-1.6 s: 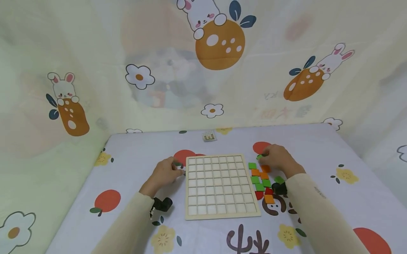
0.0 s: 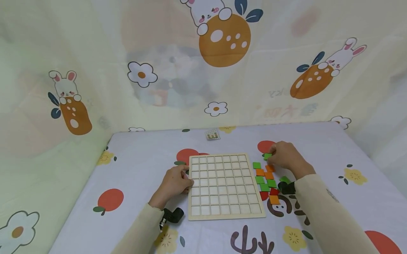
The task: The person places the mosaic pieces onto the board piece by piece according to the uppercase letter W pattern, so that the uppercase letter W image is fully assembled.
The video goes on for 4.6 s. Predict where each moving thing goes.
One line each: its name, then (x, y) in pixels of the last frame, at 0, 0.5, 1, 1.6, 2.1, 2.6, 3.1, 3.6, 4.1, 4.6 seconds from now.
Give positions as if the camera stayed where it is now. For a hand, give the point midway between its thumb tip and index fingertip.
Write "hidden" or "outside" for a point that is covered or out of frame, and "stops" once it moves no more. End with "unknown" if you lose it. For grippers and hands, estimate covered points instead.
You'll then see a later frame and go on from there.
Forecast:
green square mosaic tile: (268, 156) (255, 158) (241, 169) (238, 171) stops
right hand: (272, 158) (259, 159) (246, 169) (244, 172) (244, 172) (244, 171) (243, 172) (244, 170) (263, 160) (274, 166)

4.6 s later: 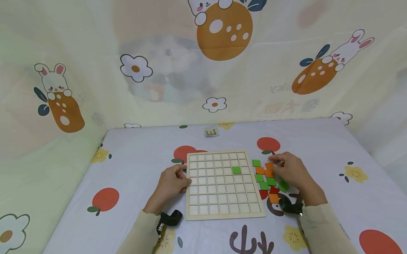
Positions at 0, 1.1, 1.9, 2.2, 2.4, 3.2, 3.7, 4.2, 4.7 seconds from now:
orange square mosaic tile: (269, 166) (270, 166) (272, 167) (272, 165) (267, 163) (244, 174) (240, 177) stops
right hand: (274, 164) (274, 162) (278, 167) (277, 165) (271, 165) (250, 174) (246, 177) stops

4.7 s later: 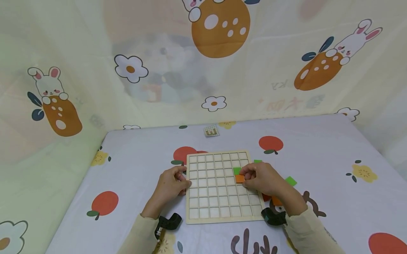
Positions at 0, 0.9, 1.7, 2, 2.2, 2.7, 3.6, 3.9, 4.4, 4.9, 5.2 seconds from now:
green square mosaic tile: (274, 182) (274, 182) (274, 182) (274, 182) (274, 182) (274, 182) (270, 181) (262, 179) (258, 179) (255, 181) (249, 185)
right hand: (247, 179) (247, 178) (257, 165) (267, 164) (273, 171) (275, 181) (276, 182) (267, 176) (263, 181) (260, 183) (255, 186)

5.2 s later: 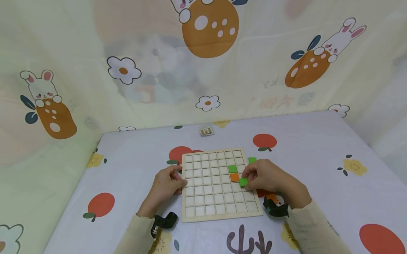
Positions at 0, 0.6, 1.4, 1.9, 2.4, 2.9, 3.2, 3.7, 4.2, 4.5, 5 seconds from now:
right hand: (249, 182) (244, 186) (243, 187) (244, 186) (243, 186) (243, 186) (245, 182) (263, 169) (266, 171) stops

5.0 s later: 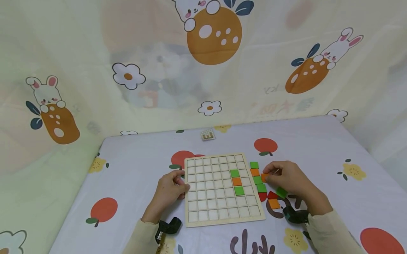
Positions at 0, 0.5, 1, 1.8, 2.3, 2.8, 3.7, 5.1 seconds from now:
orange square mosaic tile: (265, 177) (258, 180) (255, 185) (254, 187) (254, 188) (251, 189) (226, 184) (218, 183)
right hand: (268, 175) (263, 178) (260, 183) (259, 186) (258, 187) (256, 189) (233, 183) (226, 182)

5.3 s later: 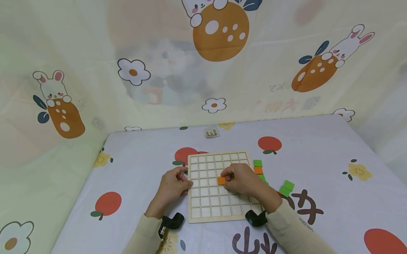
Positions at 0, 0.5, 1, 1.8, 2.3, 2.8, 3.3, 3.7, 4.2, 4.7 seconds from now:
green square mosaic tile: (258, 163) (258, 163) (258, 163) (256, 163) (256, 164) (256, 164) (257, 163) (249, 169) (235, 179) (228, 185)
right hand: (229, 180) (233, 175) (257, 160) (262, 164) (263, 162) (261, 162) (262, 164) (254, 169) (242, 179) (235, 185)

